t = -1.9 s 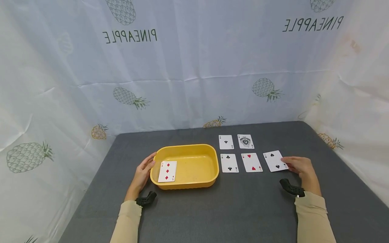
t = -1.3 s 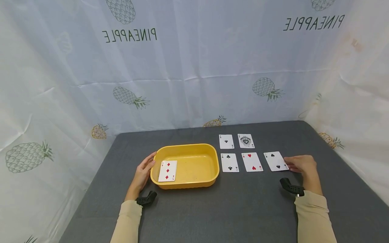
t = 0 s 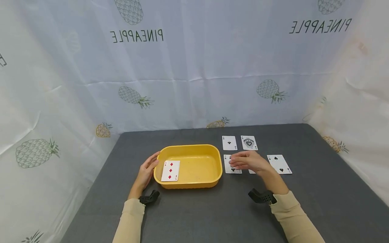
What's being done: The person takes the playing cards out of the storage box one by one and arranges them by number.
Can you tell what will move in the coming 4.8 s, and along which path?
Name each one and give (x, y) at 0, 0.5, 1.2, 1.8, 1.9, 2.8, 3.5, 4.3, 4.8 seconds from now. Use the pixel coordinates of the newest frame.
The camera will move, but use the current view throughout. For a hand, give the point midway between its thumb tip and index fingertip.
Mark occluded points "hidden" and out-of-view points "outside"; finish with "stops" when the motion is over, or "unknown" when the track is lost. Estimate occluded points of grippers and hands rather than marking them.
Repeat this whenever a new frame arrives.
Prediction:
three of diamonds playing card: (171, 171) (171, 171) (171, 171) (169, 169) (170, 169) (172, 168) (175, 164) (210, 168) (231, 177)
right hand: (232, 160) (199, 169) (179, 173) (176, 170) (175, 171) (177, 172) (181, 167) (217, 171) (238, 182)

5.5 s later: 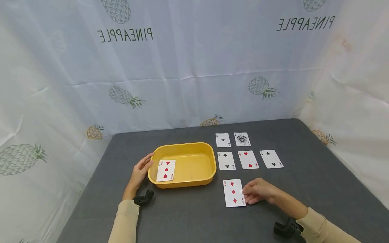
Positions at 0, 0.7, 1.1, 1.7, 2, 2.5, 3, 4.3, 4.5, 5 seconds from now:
three of hearts playing card: (166, 170) (166, 170) (166, 170) (166, 170) (166, 170) (164, 169) (164, 169) (167, 165) (166, 163) (177, 158)
right hand: (242, 197) (242, 193) (221, 180) (185, 170) (178, 171) (172, 168) (174, 166) (171, 165) (172, 163) (183, 158)

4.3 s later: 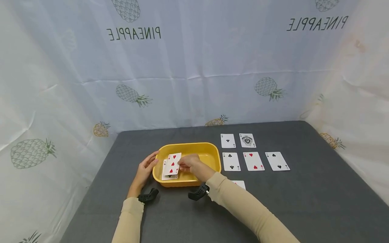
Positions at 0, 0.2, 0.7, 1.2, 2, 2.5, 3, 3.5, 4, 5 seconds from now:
three of hearts playing card: (173, 164) (172, 162) (182, 157) (206, 157) (241, 176) (258, 185) (267, 191) stops
right hand: (176, 164) (177, 162) (189, 158) (213, 157) (247, 176) (265, 187) (274, 191) (278, 190) (249, 182) (183, 171)

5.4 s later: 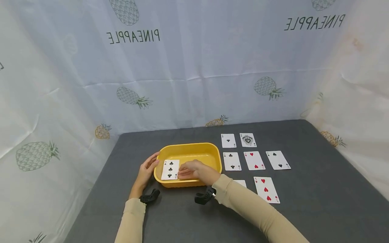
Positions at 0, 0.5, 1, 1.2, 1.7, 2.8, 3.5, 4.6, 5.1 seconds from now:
three of clubs playing card: (170, 169) (169, 168) (169, 167) (170, 167) (174, 164) (212, 166) (245, 173) hidden hidden
right hand: (178, 171) (175, 170) (173, 170) (174, 170) (180, 167) (219, 169) (254, 177) unknown

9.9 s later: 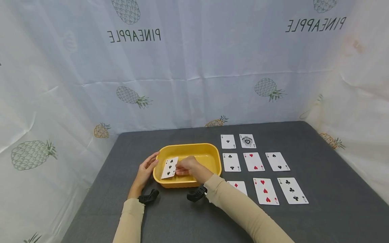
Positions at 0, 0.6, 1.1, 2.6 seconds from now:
right hand: (173, 168) (177, 165) (181, 164) unknown

